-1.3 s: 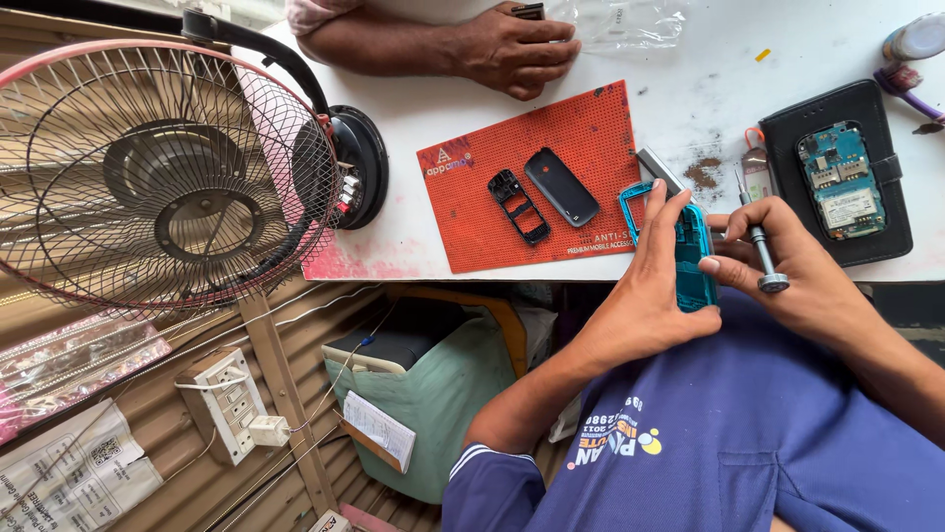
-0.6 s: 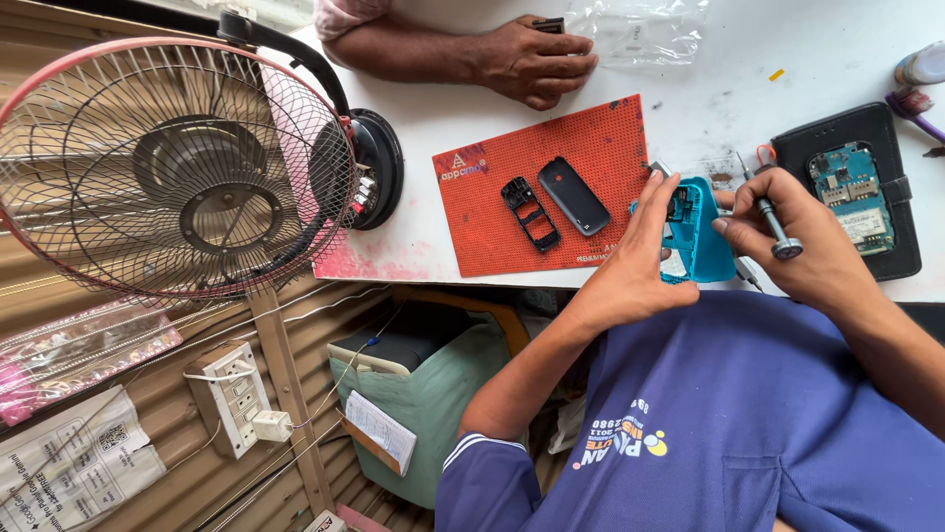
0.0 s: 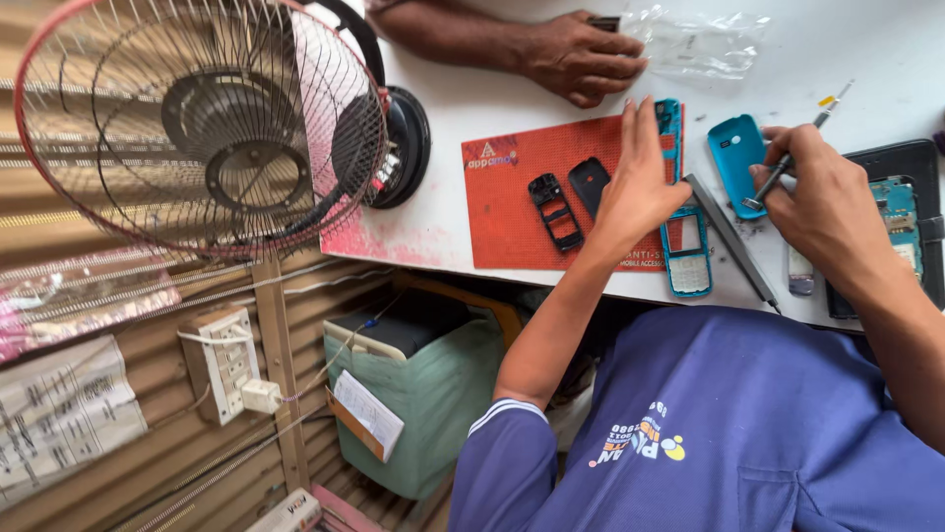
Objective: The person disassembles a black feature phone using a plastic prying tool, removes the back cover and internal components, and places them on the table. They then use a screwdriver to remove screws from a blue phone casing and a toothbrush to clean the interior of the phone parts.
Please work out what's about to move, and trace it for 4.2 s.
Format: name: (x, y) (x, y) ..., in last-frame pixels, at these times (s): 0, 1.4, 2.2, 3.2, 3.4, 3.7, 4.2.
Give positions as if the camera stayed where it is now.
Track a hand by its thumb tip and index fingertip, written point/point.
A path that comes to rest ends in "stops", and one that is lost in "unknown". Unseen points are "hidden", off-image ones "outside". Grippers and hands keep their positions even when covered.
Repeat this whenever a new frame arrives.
black phone middle frame: (555, 213) (540, 204) (540, 198) (671, 211) (670, 199) (672, 197) (679, 211)
black phone back cover: (592, 188) (589, 195) (759, 138) (680, 168) (673, 188) (678, 194) (682, 208)
small precision screwdriver: (790, 154) (610, 168) (817, 156) (757, 165) (747, 188) (743, 215) (769, 229)
left hand: (680, 189)/(641, 97) (559, 225)/(559, 227) (563, 215)/(564, 217) (669, 217)/(650, 185) (672, 210)/(647, 175) (670, 210)/(634, 152) (636, 198)/(636, 171)
right hand: (751, 166)/(779, 152) (587, 180)/(599, 165) (791, 152)/(803, 158) (701, 175)/(731, 166) (685, 205)/(712, 196) (690, 237)/(722, 212) (718, 233)/(744, 227)

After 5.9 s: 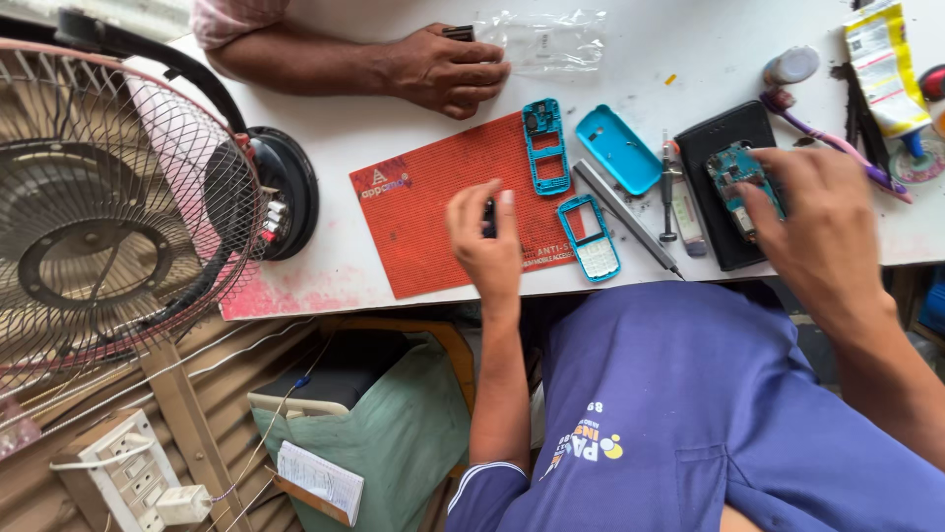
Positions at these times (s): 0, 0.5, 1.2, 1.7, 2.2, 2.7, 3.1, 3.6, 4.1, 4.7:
phone circuit board with screen: (743, 189) (730, 197) (686, 238) (684, 240) (676, 281) (687, 286) (692, 288) (690, 291) (682, 283) (655, 259)
black phone front housing with keypad: (743, 192) (730, 201) (688, 241) (687, 242) (681, 282) (694, 286) (701, 288) (700, 291) (693, 283) (688, 254)
left hand: (506, 193)/(496, 183) (692, 215)/(690, 191) (679, 225)/(678, 184) (685, 232)/(681, 189) (676, 246)/(670, 232) (695, 257)/(691, 240) (705, 256)/(701, 242) (706, 255)/(699, 243) (692, 254)/(686, 243) (699, 272)/(643, 205)
right hand: (734, 191)/(751, 156) (734, 205)/(765, 180) (730, 217)/(718, 197) (722, 227)/(716, 204) (709, 266)/(703, 242) (726, 264)/(712, 246) (727, 268)/(718, 248) (723, 272)/(723, 250) (723, 262)/(716, 243) (711, 223)/(707, 210)

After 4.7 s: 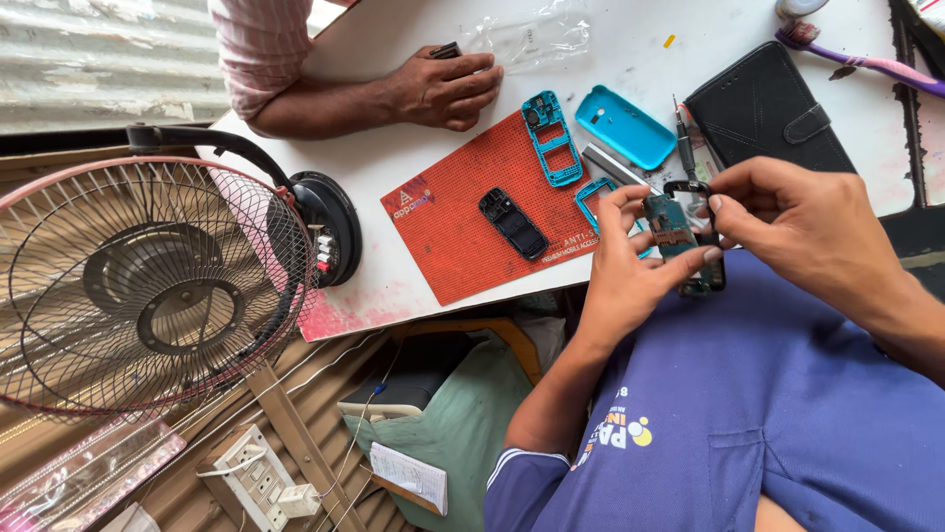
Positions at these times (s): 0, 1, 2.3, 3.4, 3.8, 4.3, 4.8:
phone circuit board with screen: (675, 239) (567, 263) (709, 192) (801, 161) (772, 166) (754, 165) (754, 165)
black phone front housing with keypad: (700, 235) (784, 156) (757, 150) (702, 202) (608, 293) (607, 325) (609, 328)
left hand: (710, 255)/(644, 190) (551, 281)/(557, 190) (507, 223)/(493, 209) (691, 175)/(676, 155) (587, 264)/(584, 239) (579, 298)/(577, 278) (579, 304)/(576, 284)
right hand: (716, 201)/(714, 185) (773, 141)/(771, 120) (746, 182)/(723, 190) (836, 155)/(828, 156) (767, 201)/(771, 182) (640, 227)/(631, 206) (608, 209)/(620, 193)

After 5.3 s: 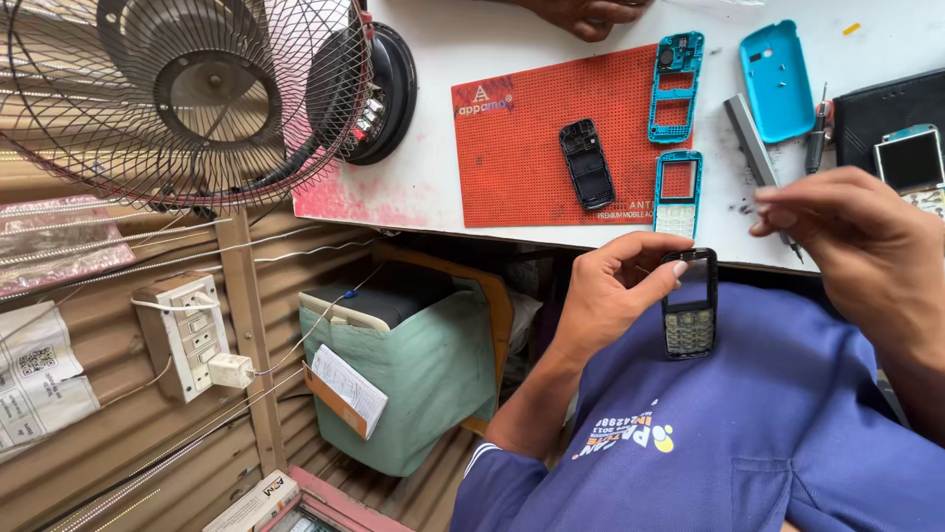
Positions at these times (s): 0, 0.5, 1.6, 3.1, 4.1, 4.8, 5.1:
black phone front housing with keypad: (688, 303) (715, 302) (724, 316) (731, 322) (729, 318) (739, 318) (732, 309)
left hand: (680, 271)/(686, 244) (708, 269)/(702, 251) (720, 296)/(710, 283) (724, 304)/(720, 290) (725, 297)/(716, 276) (747, 296)/(738, 275) (723, 294)/(716, 284)
right hand: (784, 218)/(769, 198) (757, 257)/(759, 238) (786, 281)/(775, 269) (788, 295)/(783, 284) (783, 293)/(772, 277) (783, 287)/(780, 273) (786, 271)/(790, 260)

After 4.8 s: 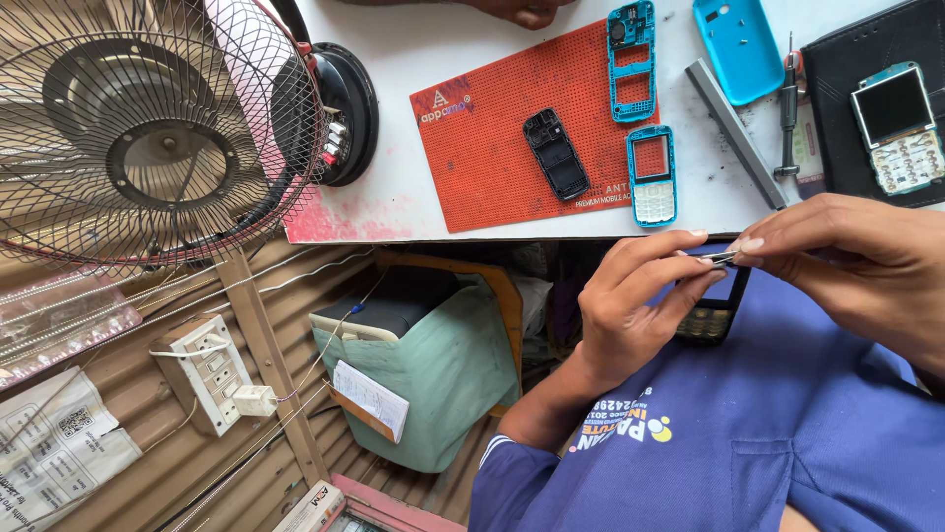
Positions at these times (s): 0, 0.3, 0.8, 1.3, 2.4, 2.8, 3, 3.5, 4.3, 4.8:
black phone middle frame: (557, 154) (557, 154) (557, 154) (557, 154) (557, 154) (557, 154) (557, 154) (557, 154) (551, 147) (578, 172)
black phone back cover: (560, 158) (560, 158) (560, 158) (560, 158) (560, 158) (560, 158) (560, 158) (560, 158) (553, 152) (580, 177)
black phone front housing with keypad: (713, 299) (706, 289) (668, 242) (690, 187) outside (924, 135) (913, 132) (911, 135) (894, 146) (799, 119)
left hand: (717, 276)/(703, 257) (695, 275)/(686, 266) (641, 218)/(633, 202) (599, 190)/(592, 183) (632, 85)/(624, 81) (640, 129)/(636, 125) (642, 129)/(636, 132) (648, 128)/(640, 135) (574, 126)/(516, 127) (578, 143)/(570, 109)
right hand: (758, 259)/(751, 246) (757, 243)/(759, 231) (742, 170)/(740, 157) (705, 199)/(700, 156) outside outside/(912, 144) (925, 152)/(908, 138) (923, 161)/(929, 125) (925, 148)/(868, 157) (841, 137)/(830, 96)

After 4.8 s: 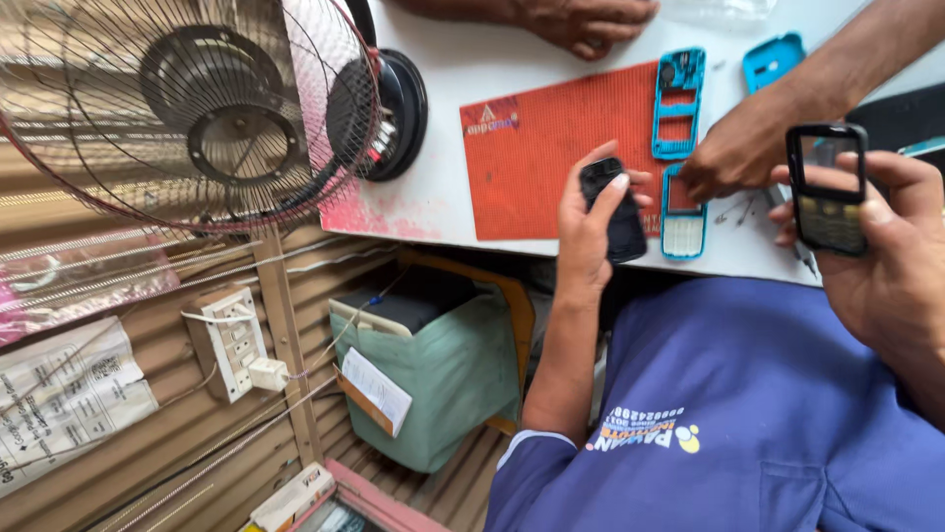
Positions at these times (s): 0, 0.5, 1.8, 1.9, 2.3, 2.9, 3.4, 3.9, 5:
black phone middle frame: (613, 210) (713, 230) (748, 241) (748, 238) (756, 241) (778, 231) (752, 219) (748, 220) (741, 206)
black phone back cover: (614, 214) (710, 233) (747, 244) (747, 241) (755, 244) (778, 234) (752, 222) (747, 223) (741, 209)
black phone front housing with keypad: (828, 189) (739, 220) (754, 234) (755, 231) (760, 235) (779, 225) (753, 213) (748, 213) (740, 201)
left hand: (619, 183)/(615, 152) (692, 208)/(702, 161) (749, 239)/(747, 216) (748, 231)/(747, 213) (747, 244)/(747, 213) (732, 247)/(729, 208) (734, 231)/(730, 196) (736, 229)/(730, 196) (708, 220)/(713, 191)
right hand: (866, 211)/(859, 173) (739, 270)/(746, 203) (767, 244)/(780, 214) (769, 236)/(780, 213) (766, 250)/(790, 218) (821, 242)/(872, 211) (771, 221)/(775, 201) (753, 237)/(784, 210) (758, 223)/(775, 181)

